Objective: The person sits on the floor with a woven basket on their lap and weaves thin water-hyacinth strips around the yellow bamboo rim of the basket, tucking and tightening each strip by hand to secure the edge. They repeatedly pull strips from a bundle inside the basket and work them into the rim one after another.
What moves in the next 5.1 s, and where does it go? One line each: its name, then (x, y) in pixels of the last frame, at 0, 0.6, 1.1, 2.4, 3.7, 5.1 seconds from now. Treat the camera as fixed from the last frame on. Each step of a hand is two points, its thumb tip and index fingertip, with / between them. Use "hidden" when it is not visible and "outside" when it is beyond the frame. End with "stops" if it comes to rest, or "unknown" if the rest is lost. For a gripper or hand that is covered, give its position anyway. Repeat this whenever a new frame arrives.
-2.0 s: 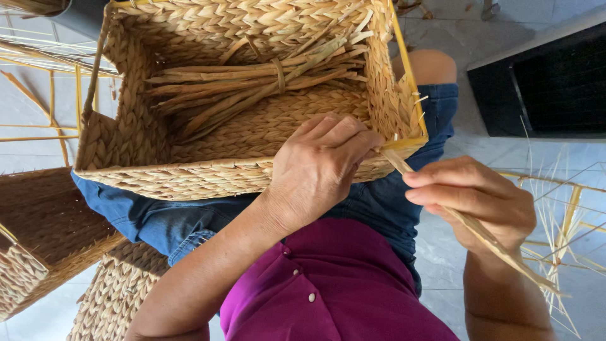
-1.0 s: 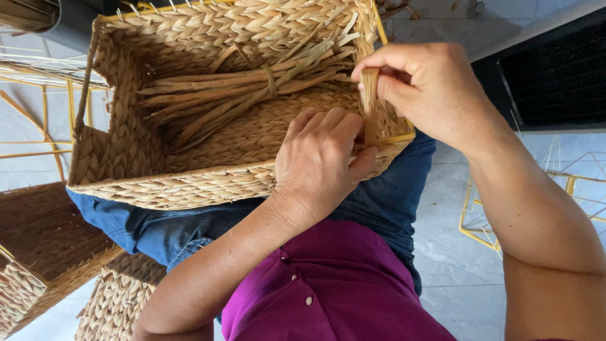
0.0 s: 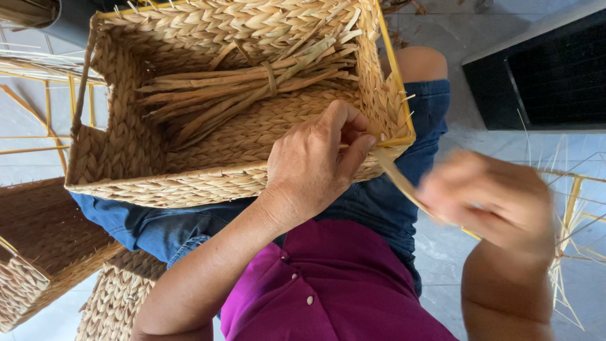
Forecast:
water-hyacinth strip: (417, 194) (351, 194) (461, 170) (376, 103) (407, 171) (398, 64)
left hand: (369, 142)/(355, 131) (366, 149)/(361, 136) (369, 155)/(379, 136) (380, 147)/(359, 136) (371, 130)/(356, 135) (348, 144)/(332, 136)
right hand: (431, 203)/(436, 197) (375, 171)/(369, 166) (452, 167)/(446, 164) (387, 88)/(375, 75) (410, 164)/(403, 161) (410, 38)/(396, 38)

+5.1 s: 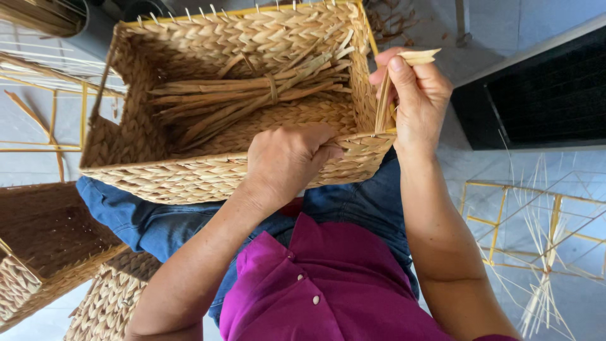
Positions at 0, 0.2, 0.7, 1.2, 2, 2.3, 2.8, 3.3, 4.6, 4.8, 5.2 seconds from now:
water-hyacinth strip: (388, 81) (391, 73) (408, 78) (370, 82) (368, 114) (360, 113) (364, 123) (380, 155) (392, 105) (384, 115) (369, 118)
left hand: (343, 152)/(328, 145) (365, 147)/(352, 129) (368, 139)/(360, 126) (364, 138)/(350, 135) (363, 145)/(353, 132) (359, 146)/(346, 121) (363, 137)/(352, 132) (365, 128)/(347, 127) (370, 145)/(361, 137) (369, 143)/(359, 135) (365, 144)/(355, 126)
right hand: (399, 58)/(386, 57) (401, 47)/(389, 49) (415, 47)/(417, 32) (374, 74)/(365, 65) (379, 103)/(364, 95) (368, 102)/(355, 97) (375, 119)/(361, 101) (394, 165)/(399, 160) (406, 94)/(391, 83) (390, 102)/(375, 90) (373, 106)/(361, 97)

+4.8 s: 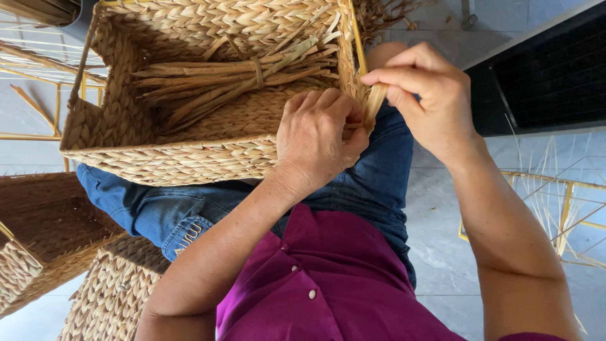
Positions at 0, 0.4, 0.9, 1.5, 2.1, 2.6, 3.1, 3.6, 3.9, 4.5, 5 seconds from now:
woven basket with yellow rim: (218, 88) (221, 88) (219, 87) (219, 88) (218, 87) (218, 87) (218, 87) (223, 87) (226, 85) (236, 92) (266, 104)
water-hyacinth strip: (376, 98) (362, 102) (362, 110) (360, 116) (361, 115) (388, 137) (377, 132) (368, 86) (374, 89) (376, 94) (372, 188)
left hand: (362, 128)/(350, 119) (357, 129)/(346, 110) (359, 131)/(343, 116) (349, 136)/(340, 112) (366, 128)/(343, 121) (363, 117)/(346, 108) (358, 134)/(356, 119) (350, 139)/(337, 125) (347, 141)/(327, 124) (393, 135)/(379, 133) (343, 252)/(309, 254)
right hand: (383, 84)/(366, 72) (366, 90)/(354, 80) (351, 105)/(344, 95) (360, 114)/(346, 106) (379, 126)/(363, 102) (404, 133)/(410, 132) (428, 128)/(401, 144) (382, 61)/(360, 75) (377, 51)/(356, 72) (396, 64)/(373, 64) (511, 26)/(447, 17)

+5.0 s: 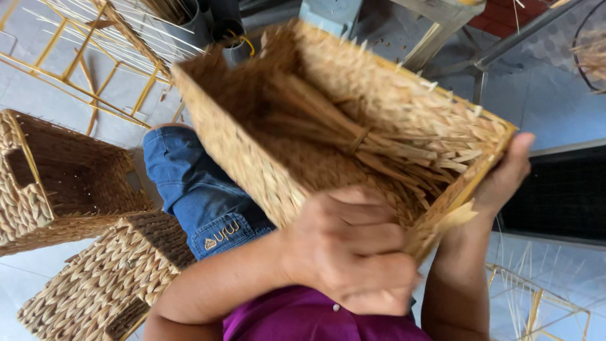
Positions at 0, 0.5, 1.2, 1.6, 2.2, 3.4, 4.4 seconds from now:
woven basket with yellow rim: (336, 137) (338, 131) (349, 131) stops
water-hyacinth strip: (450, 221) (279, 172) (299, 184) (286, 182) (289, 184) (296, 209) (297, 217)
left hand: (409, 270)/(375, 266) (263, 190)/(253, 187) (300, 202)/(293, 185) (302, 199)/(286, 177) (303, 203)/(279, 179) (300, 231)/(286, 224) (292, 202)/(283, 185)
right hand: (531, 142)/(481, 121) (445, 185)/(449, 182) (312, 176)/(305, 166) (295, 172)/(291, 163) (302, 177)/(304, 174) (311, 181)/(305, 174) (299, 219)/(297, 220)

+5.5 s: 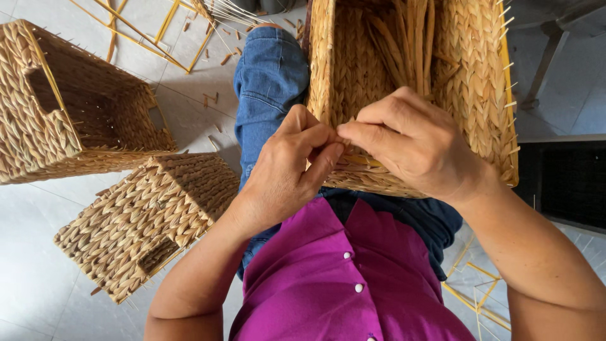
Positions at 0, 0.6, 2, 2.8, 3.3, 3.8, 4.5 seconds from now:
woven basket with yellow rim: (412, 93) (411, 95) (411, 86) (408, 85) (399, 90) (406, 84) (406, 84)
water-hyacinth strip: (341, 144) (337, 149) (346, 157) hidden hidden hidden hidden
water-hyacinth strip: hidden hidden hidden hidden hidden (412, 13) outside
tied bundle of dried strips: (407, 59) (407, 59) (407, 59) (407, 59) (407, 59) (407, 59) (377, 91)
left hand: (338, 150)/(337, 143) (336, 163)/(334, 145) (339, 145)/(339, 138) (336, 160)/(339, 148) (326, 174)/(329, 163) (330, 153)/(330, 126) outside
right hand: (352, 137)/(344, 128) (352, 144)/(348, 139) (356, 160)/(357, 159) (365, 126)/(369, 122) (397, 71)/(416, 76) (393, 37)/(401, 38) (379, 94)/(373, 88)

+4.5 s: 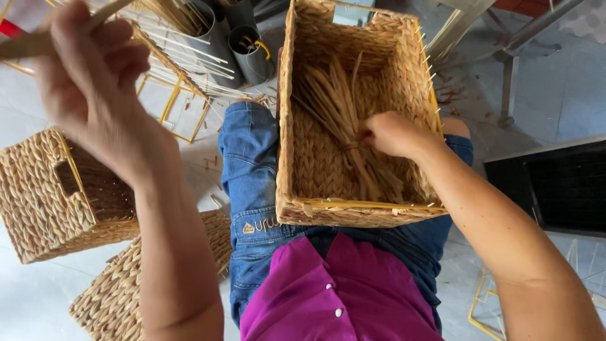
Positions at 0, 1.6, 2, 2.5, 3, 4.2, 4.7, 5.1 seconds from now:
woven basket with yellow rim: (358, 121) (358, 121) (365, 133) stops
water-hyacinth strip: (66, 33) hidden (346, 203) (335, 202) (324, 200) (340, 79) hidden hidden
left hand: (72, 28)/(107, 19) (301, 213)/(301, 199) (301, 203)/(306, 187) (306, 199)/(314, 189) (316, 200)/(314, 189) (324, 200)/(318, 190) (317, 195)/(315, 189) (318, 198)/(313, 187)

